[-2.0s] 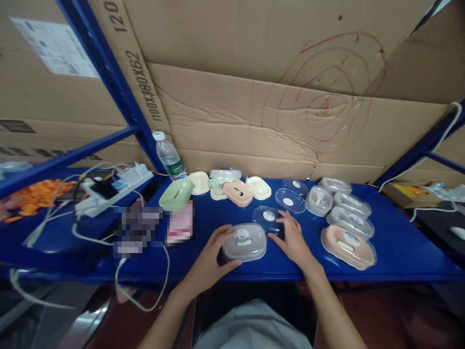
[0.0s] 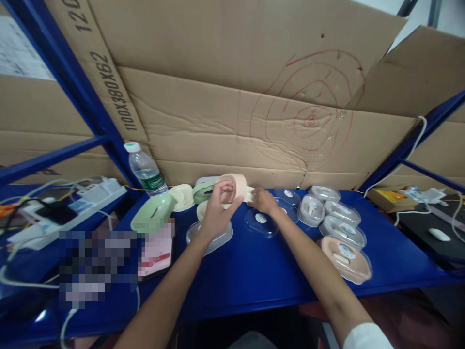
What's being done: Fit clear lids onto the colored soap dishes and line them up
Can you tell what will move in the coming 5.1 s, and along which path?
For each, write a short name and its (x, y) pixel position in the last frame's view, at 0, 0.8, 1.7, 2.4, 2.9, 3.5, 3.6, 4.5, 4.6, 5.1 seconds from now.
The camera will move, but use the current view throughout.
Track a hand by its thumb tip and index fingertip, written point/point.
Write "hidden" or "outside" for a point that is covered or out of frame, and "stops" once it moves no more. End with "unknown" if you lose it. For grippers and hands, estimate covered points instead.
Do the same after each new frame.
peach soap dish: (232, 189) (207, 244) (245, 246) (248, 250) (239, 264) (238, 265) (239, 265) (242, 271) stops
cream oval tray: (249, 195) (253, 218) (248, 264) hidden hidden hidden hidden hidden hidden hidden
clear oval lid: (261, 221) (261, 221) (261, 221) (261, 221) (261, 226) (245, 222) stops
clear oval lid: (286, 208) (286, 208) (286, 208) (286, 208) (286, 208) (282, 223) (278, 232) (243, 268) stops
left hand: (239, 196)/(231, 184) (231, 257)/(223, 242) (250, 264)/(252, 242) (241, 276)/(250, 260) (230, 288)/(234, 271) (227, 285)/(231, 259) (228, 286)/(230, 256) (232, 293)/(226, 248) (232, 295)/(225, 247) (234, 299)/(234, 254)
right hand: (248, 203)/(250, 194) (255, 231)/(243, 226) (262, 265)/(259, 237) (267, 263)/(261, 251) (270, 245)/(268, 228) (285, 239)/(280, 233) (292, 245)/(285, 237) (254, 297)/(245, 264) (249, 297)/(239, 264) (253, 301)/(242, 269)

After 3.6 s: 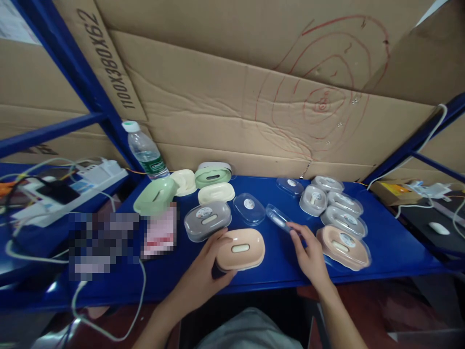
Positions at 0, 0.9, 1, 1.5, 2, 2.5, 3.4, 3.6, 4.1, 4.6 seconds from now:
gray soap dish with clear lid: (208, 220) (208, 220) (208, 220) (208, 220) (208, 220) (208, 220) (208, 220) (212, 219) (224, 235) (246, 244)
peach soap dish: (240, 249) (243, 255) (243, 255) (244, 256) (243, 259) (245, 259) (268, 192) (268, 192) (268, 192) (270, 188)
clear oval lid: (280, 219) (245, 252) (243, 252) (244, 253) (243, 256) (246, 257) (269, 190) (269, 190) (269, 190) (271, 186)
left hand: (230, 268)/(232, 240) (233, 274)/(228, 232) (233, 276)/(227, 231) (236, 280)/(236, 239) (237, 283)/(237, 240) (235, 279)/(243, 249) (216, 235)/(225, 223) (218, 214)/(217, 200) (228, 246)/(232, 225) (244, 255)/(251, 240)
right hand: (294, 232)/(287, 225) (255, 279)/(246, 248) (250, 278)/(241, 248) (254, 282)/(244, 252) (251, 282)/(241, 254) (254, 283)/(248, 251) (287, 188)/(288, 183) (283, 190)/(285, 182) (247, 221)/(240, 211) (267, 201)/(268, 188)

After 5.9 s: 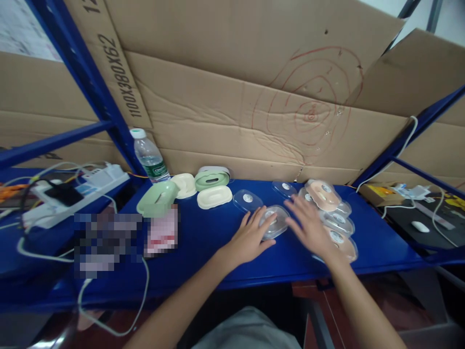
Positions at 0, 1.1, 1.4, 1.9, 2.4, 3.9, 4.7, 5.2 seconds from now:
gray soap dish with clear lid: (271, 222) (284, 206) stops
clear oval lid: (248, 201) (248, 201) (248, 201) (248, 201) (250, 202) (232, 227) stops
green soap dish: (211, 179) (217, 185) (219, 204) (222, 215) (226, 226) (230, 231) stops
cream oval tray: (214, 197) (218, 208) (222, 217) (224, 225) hidden hidden hidden hidden
left hand: (271, 238)/(276, 216) (204, 192)/(207, 183) (213, 215)/(216, 208) (218, 229)/(222, 222) (219, 239)/(219, 233) (223, 246)/(223, 219) (224, 244)/(223, 220) (224, 249)/(223, 225)
right hand: (288, 220)/(285, 203) (239, 227)/(232, 214) (238, 227)/(232, 216) (240, 228)/(229, 216) (249, 214)/(248, 201) (235, 242)/(218, 241) (246, 221)/(241, 206) (272, 191)/(272, 183)

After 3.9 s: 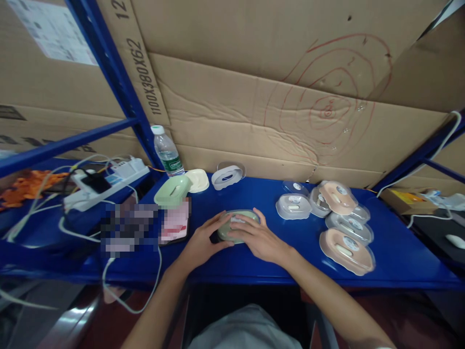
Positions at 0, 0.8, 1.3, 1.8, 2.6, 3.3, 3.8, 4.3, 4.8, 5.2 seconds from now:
clear oval lid: (240, 223) (238, 224) (240, 226) (249, 219) (283, 190) stops
clear oval lid: (296, 188) (296, 188) (296, 190) (294, 213) (284, 238) (287, 221) (286, 215) stops
green soap dish: (238, 227) (238, 227) (239, 229) (249, 222) (283, 193) stops
gray soap dish: (227, 176) (227, 176) (227, 176) (227, 176) (228, 175) (229, 204) (236, 234) (235, 227) (231, 229) (231, 229)
green soap dish: (173, 191) (173, 191) (173, 191) (173, 191) (173, 191) (173, 191) (173, 191) (173, 188) (255, 226) (274, 200)
left hand: (231, 241)/(231, 215) (231, 239)/(232, 216) (232, 244)/(232, 221) (245, 234)/(242, 217) (258, 184)/(259, 168) (218, 222)/(218, 214) (229, 249)/(231, 240) (223, 247)/(228, 237) (186, 195)/(180, 187) (192, 187)/(191, 187)
right hand: (243, 238)/(226, 236) (254, 218)/(250, 203) (282, 190)/(283, 182) (284, 225)/(286, 213) (285, 261)/(278, 246) (279, 249)/(281, 226) (223, 215)/(212, 208) (175, 199)/(174, 198) (258, 251)/(252, 241) (270, 220)/(263, 212)

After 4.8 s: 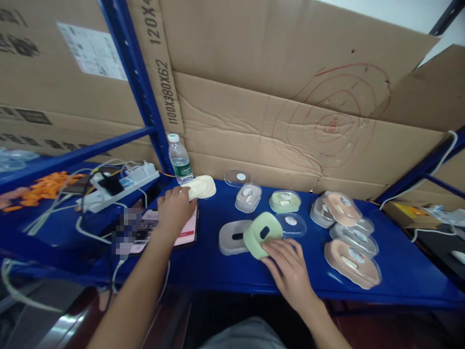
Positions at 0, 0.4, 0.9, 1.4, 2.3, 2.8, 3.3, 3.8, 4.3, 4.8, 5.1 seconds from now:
gray soap dish: (236, 237) (236, 237) (251, 250) (257, 249) (250, 250) (249, 252) (247, 249) (258, 238) (260, 238) (258, 232) (238, 219)
clear oval lid: (238, 177) (238, 177) (238, 177) (238, 177) (238, 177) (235, 215) (247, 242) (260, 235) (262, 235) (260, 229) (238, 217)
green soap dish: (263, 234) (280, 209) (270, 199) stops
cream oval tray: hidden hidden (223, 227) (255, 262) hidden hidden hidden hidden hidden hidden hidden
left hand: (194, 201)/(189, 193) (200, 193)/(199, 194) (220, 244)/(222, 239) (246, 265)/(254, 243) (241, 266)/(245, 256) (237, 264)/(235, 238) (239, 263)/(228, 248) (238, 261)/(236, 236) (247, 246)/(249, 227) (247, 241)/(248, 222) (221, 196)/(222, 185)
right hand: (266, 259)/(260, 248) (276, 228)/(270, 221) (261, 267)/(252, 255) (265, 268)/(257, 256) (244, 178)/(243, 171) (246, 214)/(244, 213) (255, 265)/(255, 242) (261, 255)/(260, 239) (262, 249)/(265, 230) (262, 245)/(270, 221) (290, 235)/(290, 220)

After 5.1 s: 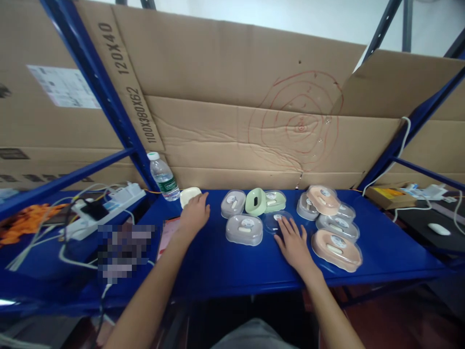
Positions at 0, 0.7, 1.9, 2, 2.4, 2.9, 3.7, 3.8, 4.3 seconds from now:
clear oval lid: (278, 222) (274, 227) (274, 227) (274, 227) (271, 224) (240, 248) (250, 215) (247, 212) (247, 212)
gray soap dish: (244, 230) (244, 230) (244, 230) (244, 230) (244, 230) (244, 230) (219, 217) (219, 215) (213, 224)
clear oval lid: (245, 227) (245, 227) (245, 227) (245, 227) (245, 227) (245, 227) (221, 214) (221, 213) (214, 222)
green soap dish: (255, 202) (255, 202) (247, 259) (246, 259) (248, 260) (247, 260) (253, 218) (249, 215) (249, 216)
cream oval tray: (190, 197) (233, 223) hidden hidden hidden hidden hidden hidden hidden
left hand: (208, 206)/(208, 195) (218, 249)/(231, 235) (238, 278)/(242, 266) (238, 278)/(242, 266) (234, 277)/(233, 245) (236, 277)/(235, 247) (220, 223)/(219, 213) (221, 222)/(218, 212) (214, 209)/(213, 204)
right hand: (277, 234)/(276, 219) (250, 244)/(242, 227) (258, 282)/(250, 260) (259, 282)/(250, 258) (279, 241)/(279, 225) (264, 277)/(252, 257) (262, 226)/(255, 214) (257, 221)/(251, 210) (257, 210)/(253, 203)

